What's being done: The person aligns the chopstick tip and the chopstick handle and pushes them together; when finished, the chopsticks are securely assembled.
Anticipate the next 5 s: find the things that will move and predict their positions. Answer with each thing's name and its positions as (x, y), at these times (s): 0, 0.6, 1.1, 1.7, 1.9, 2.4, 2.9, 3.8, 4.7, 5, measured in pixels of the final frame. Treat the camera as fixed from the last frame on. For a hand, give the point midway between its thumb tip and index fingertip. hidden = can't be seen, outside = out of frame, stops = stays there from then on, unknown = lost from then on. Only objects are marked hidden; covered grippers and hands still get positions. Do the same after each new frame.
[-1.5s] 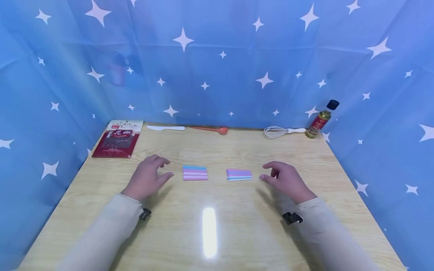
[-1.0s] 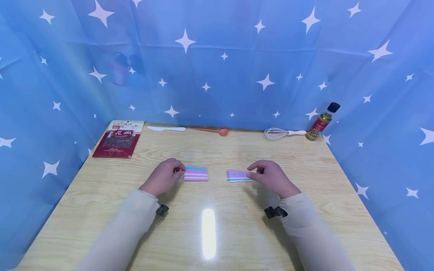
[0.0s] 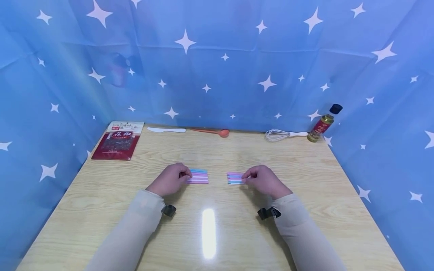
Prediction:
white chopstick handle: (198, 181) (198, 181) (198, 181) (198, 181) (197, 180) (197, 180) (196, 181) (202, 170) (209, 169) (209, 170)
white chopstick tip: (236, 184) (236, 184) (236, 184) (236, 184) (236, 184) (237, 185) (236, 184) (234, 171) stops
left hand: (195, 178) (195, 180) (194, 181) (191, 181) (191, 181) (190, 182) (190, 183) (199, 175) (204, 174) (204, 174)
right hand: (248, 181) (248, 184) (249, 186) (251, 187) (252, 187) (253, 188) (252, 187) (245, 173) (244, 170) (244, 170)

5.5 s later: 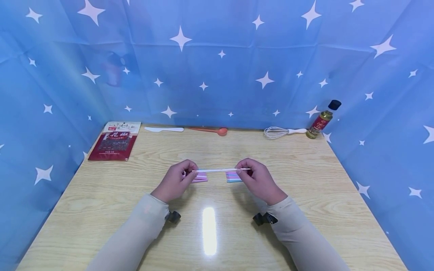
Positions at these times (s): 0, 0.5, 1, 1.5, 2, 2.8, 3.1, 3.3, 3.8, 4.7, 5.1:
white chopstick handle: (207, 171) (208, 172) (208, 173) (201, 170) (174, 156) (166, 161) stops
white chopstick tip: (233, 169) (231, 171) (229, 172) (227, 170) (197, 151) (185, 153) stops
white chopstick handle: (201, 177) (201, 177) (201, 177) (201, 177) (201, 177) (201, 177) (201, 177) (201, 177) (201, 177) (192, 175) (192, 176)
left hand: (203, 173) (204, 174) (204, 175) (199, 171) (170, 158) (163, 165) (181, 168) (190, 175) (193, 179) stops
right hand: (242, 170) (240, 171) (238, 174) (240, 172) (244, 168) (246, 169) (248, 177) (248, 179) (249, 182) stops

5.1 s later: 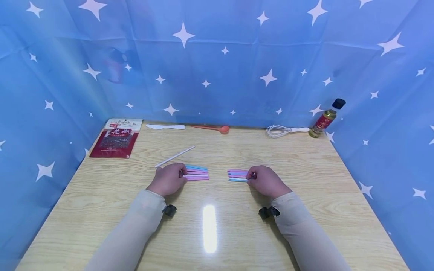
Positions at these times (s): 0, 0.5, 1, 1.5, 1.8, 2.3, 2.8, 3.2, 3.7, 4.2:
white chopstick handle: (196, 175) (196, 176) (196, 175) (201, 171) (205, 171) (207, 172) (208, 172) (208, 175) (194, 163) (174, 161)
white chopstick tip: (238, 178) (238, 178) (238, 174) (233, 171) (230, 171) (230, 171) (230, 172) (231, 173) (218, 158) (195, 156)
left hand: (191, 177) (192, 177) (192, 177) (196, 173) (199, 173) (201, 174) (202, 174) (202, 176) (187, 165) (168, 165)
right hand: (254, 181) (254, 182) (251, 177) (246, 174) (245, 173) (244, 173) (244, 174) (243, 174) (246, 169) (246, 169)

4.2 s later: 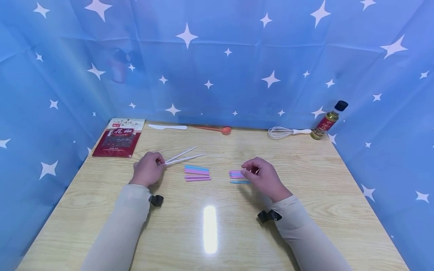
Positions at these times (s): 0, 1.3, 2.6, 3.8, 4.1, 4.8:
left hand: (170, 165) (182, 168) (195, 170) (193, 170) stops
right hand: (248, 170) (251, 174) (252, 184) stops

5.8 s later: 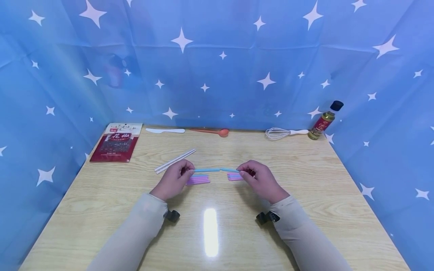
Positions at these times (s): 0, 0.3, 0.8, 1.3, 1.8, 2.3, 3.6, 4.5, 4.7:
blue chopstick handle: (207, 170) (206, 169) (206, 168) (207, 171) (207, 171) (177, 155) (172, 160) (167, 162) (167, 162)
blue chopstick tip: (230, 170) (229, 169) (229, 169) (229, 172) (228, 172) (200, 150) (188, 152) stops
left hand: (199, 171) (198, 170) (198, 170) (199, 171) (198, 170) (169, 158) (167, 163) (192, 175) (191, 175)

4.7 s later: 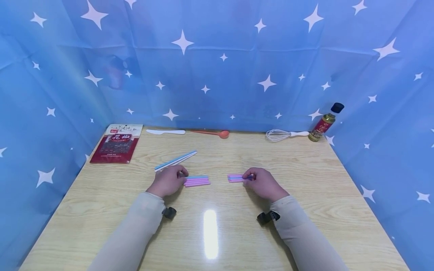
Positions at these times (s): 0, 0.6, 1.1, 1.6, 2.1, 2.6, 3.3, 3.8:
blue chopstick handle: (197, 177) (197, 177) (196, 178) (196, 177) (200, 174) (209, 173) stops
left hand: (192, 177) (191, 178) (190, 179) (191, 178) (195, 176) (202, 176) stops

